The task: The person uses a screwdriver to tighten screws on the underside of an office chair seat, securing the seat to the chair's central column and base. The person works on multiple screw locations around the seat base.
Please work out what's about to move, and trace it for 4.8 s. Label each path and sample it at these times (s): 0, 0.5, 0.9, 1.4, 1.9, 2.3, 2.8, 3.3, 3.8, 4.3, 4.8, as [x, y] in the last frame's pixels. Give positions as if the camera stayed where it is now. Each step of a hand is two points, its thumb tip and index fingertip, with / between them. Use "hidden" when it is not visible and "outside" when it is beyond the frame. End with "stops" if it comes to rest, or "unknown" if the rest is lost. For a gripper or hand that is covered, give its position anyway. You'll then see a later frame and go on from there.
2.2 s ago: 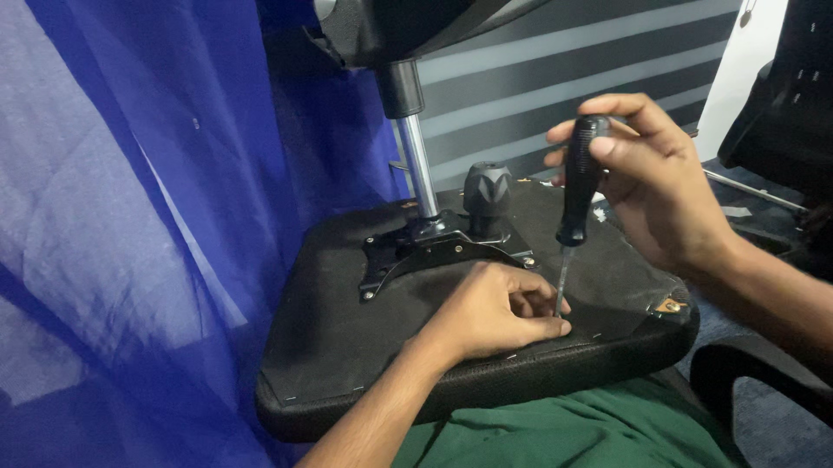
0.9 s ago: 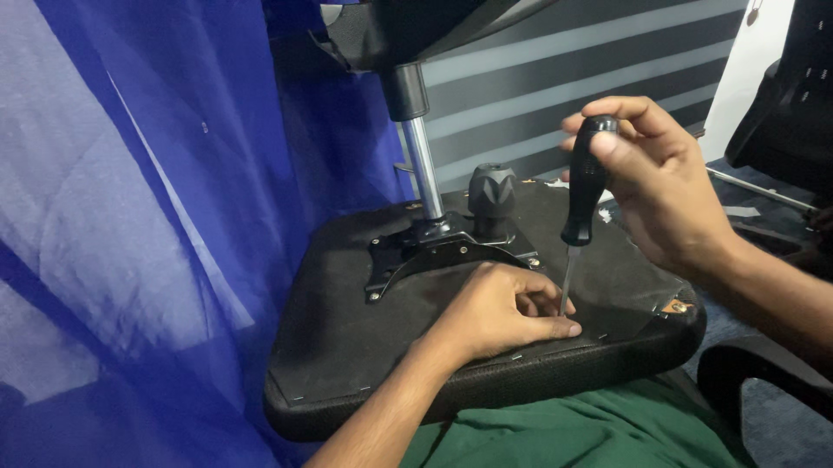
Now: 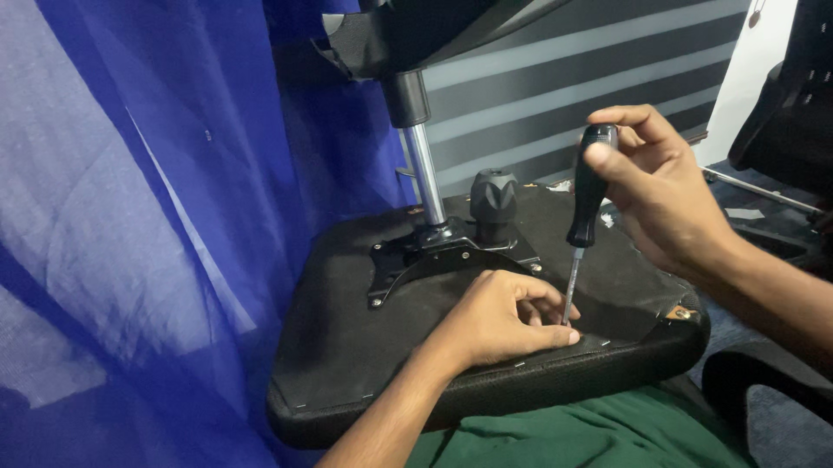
black-handled screwdriver: [586, 216] [590, 214] [590, 213] [593, 210] [564, 211] [572, 215] [569, 216] [550, 217] [570, 218] stops
left hand: [574, 342]/[568, 320] [574, 342]/[570, 312] [572, 337]/[572, 310] [573, 335]/[567, 311] [568, 336]/[561, 319] [570, 337]/[573, 316] [571, 320]/[573, 309] [571, 337]/[571, 314] stops
right hand: [590, 157]/[590, 124] [598, 159]/[604, 123] [600, 152]/[603, 120] [601, 151]/[607, 114] [566, 154]/[555, 112] [564, 159]/[562, 113] [569, 148]/[563, 116] [548, 148]/[528, 120] [594, 142]/[575, 117] [593, 143]/[573, 120] [575, 154]/[557, 119]

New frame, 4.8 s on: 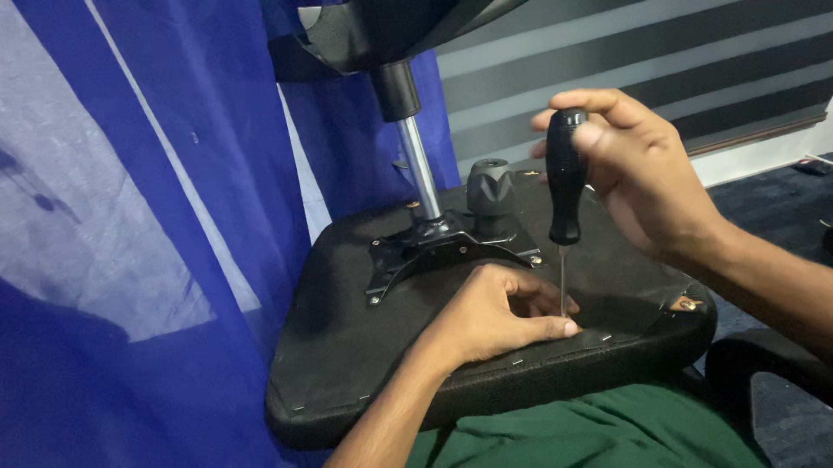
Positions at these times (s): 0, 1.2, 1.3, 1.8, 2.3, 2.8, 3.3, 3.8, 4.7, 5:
black-handled screwdriver: [565, 212] [560, 211] [565, 210] [570, 208] [570, 212] [585, 206] [591, 208] [594, 211] [580, 212] [595, 212]
left hand: [573, 332]/[572, 310] [575, 310]/[582, 298] [578, 311]/[581, 291] [585, 294]/[589, 262] [577, 287]/[582, 262] [587, 301]/[591, 277] [580, 303]/[588, 278] [582, 308]/[587, 285] [583, 306]/[590, 286] [576, 306]/[578, 286]
right hand: [573, 144]/[555, 108] [571, 150]/[543, 104] [560, 161]/[548, 104] [567, 147]/[554, 101] [573, 138]/[559, 102] [599, 129]/[585, 91] [608, 141]/[599, 98] [609, 135]/[591, 94] [607, 147]/[582, 97] [600, 144]/[584, 100]

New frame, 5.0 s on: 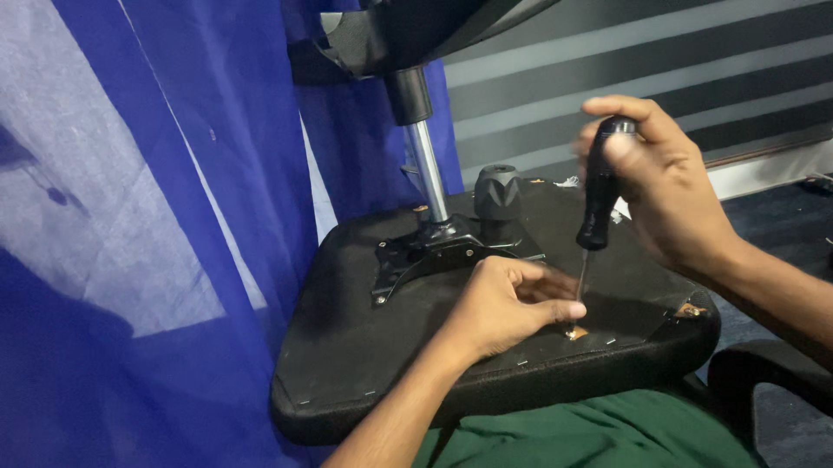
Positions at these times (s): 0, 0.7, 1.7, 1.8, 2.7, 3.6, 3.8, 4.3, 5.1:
black-handled screwdriver: [597, 218] [573, 219] [580, 216] [592, 216] [584, 220] stops
left hand: [577, 311]/[579, 291] [581, 308]/[594, 289] [582, 313]/[590, 290] [578, 314]/[579, 292] [576, 316]/[575, 294] [579, 318]/[582, 294] [581, 315]/[585, 291] [583, 324]/[588, 292] [583, 328]/[589, 293]
right hand: [604, 151]/[589, 108] [572, 175]/[571, 108] [581, 167]/[577, 105] [570, 172]/[580, 111] [568, 173]/[575, 109] [572, 169]/[580, 110] [586, 162]/[581, 116] [595, 157]/[578, 110] [572, 172]/[570, 109]

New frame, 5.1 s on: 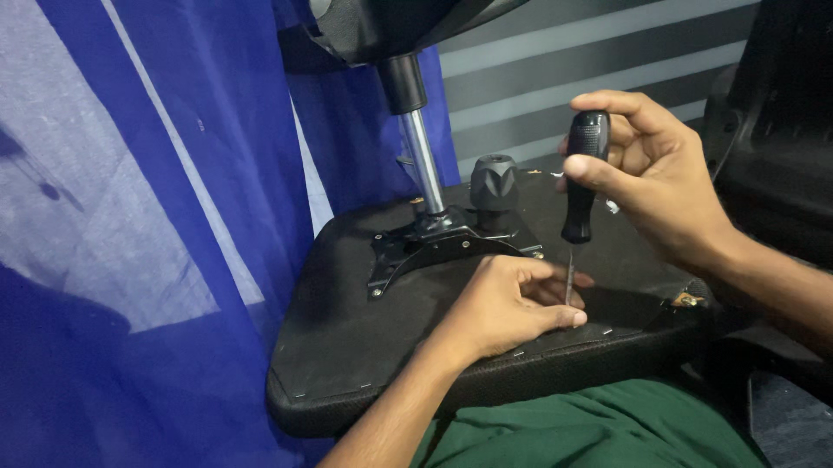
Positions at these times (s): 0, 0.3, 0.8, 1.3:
left hand: [580, 321]/[587, 286] [577, 328]/[588, 291] [576, 329]/[590, 293] [581, 294]/[586, 281]
right hand: [570, 164]/[567, 100] [573, 169]/[553, 111] stops

